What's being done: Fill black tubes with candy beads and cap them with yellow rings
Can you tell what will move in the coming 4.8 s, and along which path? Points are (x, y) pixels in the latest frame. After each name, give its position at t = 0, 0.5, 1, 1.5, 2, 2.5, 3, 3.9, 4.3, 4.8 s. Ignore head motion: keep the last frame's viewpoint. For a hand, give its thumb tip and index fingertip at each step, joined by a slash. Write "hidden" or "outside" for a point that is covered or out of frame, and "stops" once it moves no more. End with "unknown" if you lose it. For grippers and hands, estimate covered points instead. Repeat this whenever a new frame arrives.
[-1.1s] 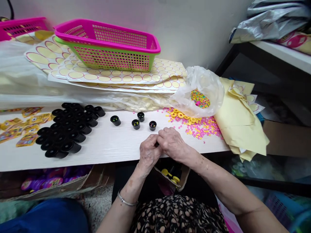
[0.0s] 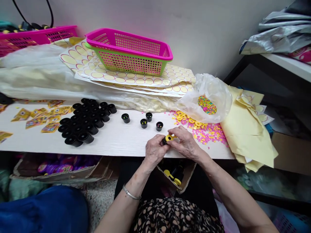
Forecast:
black plastic tube: (165, 140) (166, 141) (168, 142) (168, 144) (167, 145) (167, 147) hidden hidden hidden hidden
yellow ring cap: (169, 138) (172, 139) (172, 138) (174, 136) (169, 142) (169, 143) (174, 138) (180, 165) (189, 179) (183, 182)
left hand: (169, 145)/(169, 141) (169, 137)/(170, 139) (170, 137)/(171, 138) (171, 134)/(171, 138) (172, 136)/(169, 141) (170, 136)/(170, 140) (173, 134)/(170, 141) (184, 171)/(186, 164) (192, 183)/(193, 181) (182, 184)/(185, 184)
right hand: (169, 142)/(167, 135) (168, 141)/(166, 132) (171, 140)/(171, 141) (167, 138)/(171, 140) (170, 134)/(169, 140) (171, 135)/(171, 141) (167, 142)/(171, 140) (194, 168)/(180, 160) (190, 192)/(179, 168) (179, 188)/(174, 173)

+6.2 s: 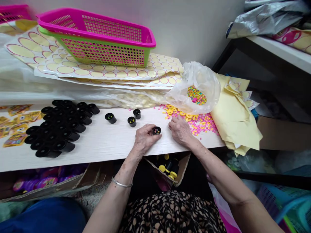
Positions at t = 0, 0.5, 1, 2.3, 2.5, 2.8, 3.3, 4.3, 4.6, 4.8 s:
right hand: (171, 126)/(171, 129) (170, 114)/(166, 111) (175, 119)/(171, 117) (173, 128)/(174, 130) (172, 129)/(171, 130) (160, 130)/(159, 133) (158, 132)/(156, 134) (172, 109)/(169, 106) (172, 126)/(167, 120) (174, 126)/(170, 122)

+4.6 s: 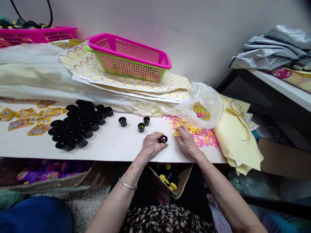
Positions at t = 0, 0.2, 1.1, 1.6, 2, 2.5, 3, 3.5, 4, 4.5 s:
yellow ring cap: (177, 133) (180, 133) (172, 149) (172, 143) (164, 139) (166, 138) (165, 139) stops
left hand: (166, 145)/(166, 139) (166, 145)/(165, 139) (166, 145)/(165, 138) (166, 145)/(165, 139) (166, 144)/(166, 141) (165, 136)/(167, 138) (165, 133)/(165, 138) (164, 134)/(164, 139) (162, 135)/(162, 142) (168, 145)/(167, 141)
right hand: (178, 135)/(174, 130) (180, 136)/(176, 132) (173, 145)/(172, 141) (170, 146)/(171, 143) (164, 142)/(164, 141) (161, 141)/(161, 139) (164, 132)/(163, 138) (163, 132)/(164, 138) (162, 133)/(164, 139) (162, 134)/(165, 142)

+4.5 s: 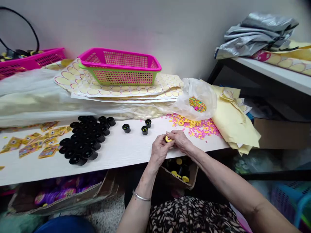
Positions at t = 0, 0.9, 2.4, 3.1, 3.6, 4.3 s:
black plastic tube: (145, 130) (145, 130) (155, 135) (167, 138) stops
yellow ring cap: (168, 138) (194, 165) hidden hidden hidden hidden
left hand: (173, 140)/(171, 137) (194, 166)/(195, 162) (162, 138)/(157, 133) (171, 140)/(168, 136) stops
right hand: (166, 132)/(170, 138) (195, 170)/(186, 158) (192, 139)/(190, 143) (182, 136)/(182, 140) (182, 133)/(181, 135) (171, 135)/(170, 139)

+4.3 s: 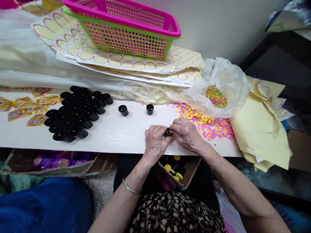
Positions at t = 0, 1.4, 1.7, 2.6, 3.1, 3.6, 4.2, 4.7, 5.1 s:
black plastic tube: (168, 133) (171, 132) (170, 133) (172, 135) (174, 135) (173, 137) hidden hidden hidden
yellow ring cap: hidden (183, 134) (182, 134) (173, 131) (172, 134) (172, 131) (186, 154) (201, 188) (204, 195)
left hand: (172, 136)/(170, 132) (173, 136)/(170, 130) (174, 136)/(170, 131) (171, 126)/(173, 131) (170, 126)/(172, 131) (172, 125)/(173, 131) (191, 166)/(188, 152) (203, 191)/(208, 186) (206, 196)/(210, 194)
right hand: (173, 130)/(171, 134) (184, 129)/(184, 134) (179, 136)/(182, 135) (167, 135)/(168, 131) (171, 125)/(170, 130) (172, 138)/(169, 129) (189, 169)/(184, 154) (205, 216)/(191, 173) (200, 214)/(189, 183)

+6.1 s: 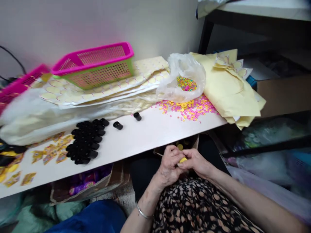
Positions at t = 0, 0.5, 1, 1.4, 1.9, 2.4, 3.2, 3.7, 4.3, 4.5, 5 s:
black plastic tube: (137, 116) (136, 116) (158, 125) (160, 127) stops
left hand: (190, 166)/(190, 162) (143, 117)/(135, 113) (163, 127)/(157, 120) (164, 129)/(160, 123) (165, 128)/(163, 126) (164, 129)/(162, 130) (165, 130)/(162, 127) (165, 130)/(163, 126) (165, 128)/(163, 128) (164, 129)/(163, 128) (164, 129)/(162, 125)
right hand: (179, 167)/(175, 161) (183, 153)/(178, 147) (178, 117)/(176, 120) (169, 115)/(170, 117) (160, 124)/(161, 126) (158, 125)/(159, 128) (169, 122)/(167, 124) (173, 121)/(171, 124) (161, 124)/(161, 128) (162, 124)/(162, 129) (163, 122)/(161, 125)

